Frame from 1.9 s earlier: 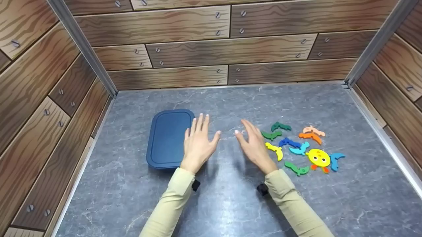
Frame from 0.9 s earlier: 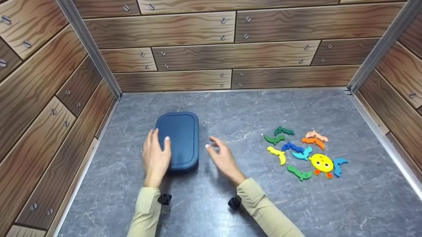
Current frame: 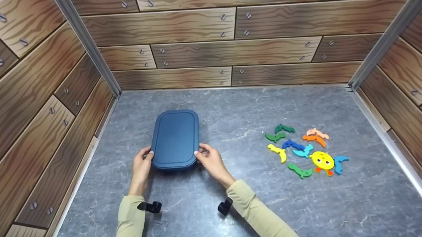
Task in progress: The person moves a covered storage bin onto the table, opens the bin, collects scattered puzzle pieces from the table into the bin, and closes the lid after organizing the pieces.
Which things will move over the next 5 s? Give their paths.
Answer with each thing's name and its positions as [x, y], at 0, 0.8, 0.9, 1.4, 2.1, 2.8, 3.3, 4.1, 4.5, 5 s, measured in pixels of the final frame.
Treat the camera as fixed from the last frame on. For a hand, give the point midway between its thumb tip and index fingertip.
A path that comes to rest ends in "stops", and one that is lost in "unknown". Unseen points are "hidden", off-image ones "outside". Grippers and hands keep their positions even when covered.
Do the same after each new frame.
dark blue plastic lid: [175, 139] [175, 139] [174, 139] [176, 140] [180, 141] [186, 141] [193, 142] [200, 142] [203, 143] [207, 143]
dark blue storage bin: [177, 144] [175, 144] [175, 144] [177, 145] [181, 146] [187, 147] [194, 146] [201, 147] [203, 147] [207, 148]
left hand: [160, 151] [160, 152] [160, 152] [162, 153] [166, 154] [172, 155] [178, 156] [185, 156] [187, 157] [192, 158]
right hand: [204, 150] [203, 151] [203, 151] [205, 152] [210, 153] [215, 154] [222, 155] [229, 155] [232, 156] [236, 157]

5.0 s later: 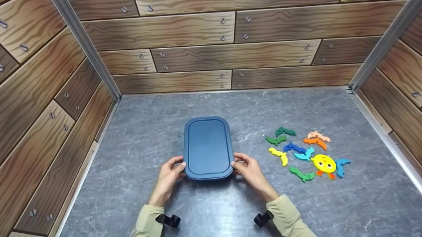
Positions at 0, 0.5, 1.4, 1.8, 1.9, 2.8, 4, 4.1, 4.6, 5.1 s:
dark blue plastic lid: [208, 147] [213, 148] [221, 148] [224, 149] [224, 148] [231, 149] [240, 149] stops
dark blue storage bin: [208, 152] [213, 153] [221, 153] [224, 153] [224, 153] [231, 153] [240, 153] stops
left hand: [193, 162] [198, 163] [206, 162] [209, 163] [209, 163] [216, 163] [225, 163] stops
right hand: [238, 161] [243, 162] [251, 162] [253, 162] [254, 162] [261, 162] [270, 161] stops

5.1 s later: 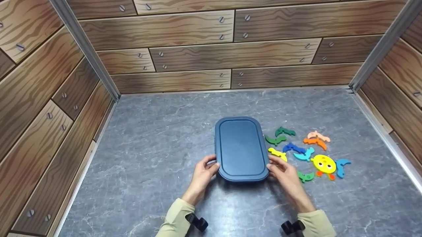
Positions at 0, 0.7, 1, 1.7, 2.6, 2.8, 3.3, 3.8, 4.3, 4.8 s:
dark blue plastic lid: [241, 149] [242, 148] [242, 148] [242, 148] [242, 147] [241, 146] [242, 146] [239, 145] [232, 142] [224, 142]
left hand: [225, 162] [226, 161] [226, 160] [225, 160] [224, 159] [224, 159] [223, 157] [221, 156] [214, 155] [206, 155]
right hand: [272, 162] [273, 160] [272, 160] [272, 160] [273, 157] [273, 157] [273, 156] [270, 156] [264, 155] [255, 155]

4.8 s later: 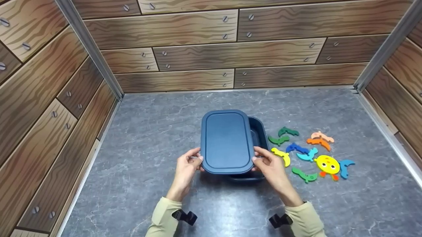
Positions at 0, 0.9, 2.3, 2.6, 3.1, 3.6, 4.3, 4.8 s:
dark blue plastic lid: [227, 142] [212, 142] [188, 146] [185, 147] [185, 149] [186, 151] [188, 154] [189, 154]
left hand: [208, 154] [194, 157] [172, 161] [169, 163] [168, 165] [171, 167] [173, 168] [174, 168]
right hand: [258, 155] [242, 156] [218, 160] [214, 163] [213, 168] [210, 173] [213, 176] [213, 176]

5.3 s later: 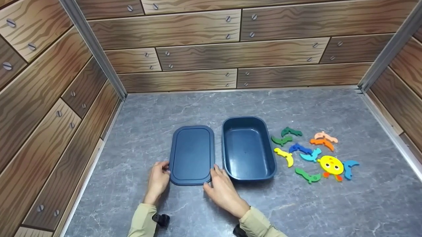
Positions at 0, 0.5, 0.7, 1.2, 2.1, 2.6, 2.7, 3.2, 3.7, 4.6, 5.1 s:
left hand: [176, 168] [176, 167] [178, 163] [193, 159] [223, 157] [230, 154] stops
right hand: [215, 177] [213, 174] [210, 173] [218, 168] [244, 163] [253, 164] [254, 164] [263, 165] [273, 162] [289, 154] [289, 156]

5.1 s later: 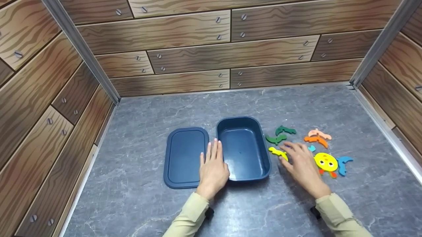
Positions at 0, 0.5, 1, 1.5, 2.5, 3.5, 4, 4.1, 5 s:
curved yellow puzzle piece: [280, 153] [280, 153] [279, 153] [279, 153] [280, 152] [280, 145] [277, 141] [276, 140] [258, 136]
right hand: [284, 155] [281, 155] [280, 155] [280, 155] [282, 154] [284, 145] [281, 141] [280, 140] [262, 138]

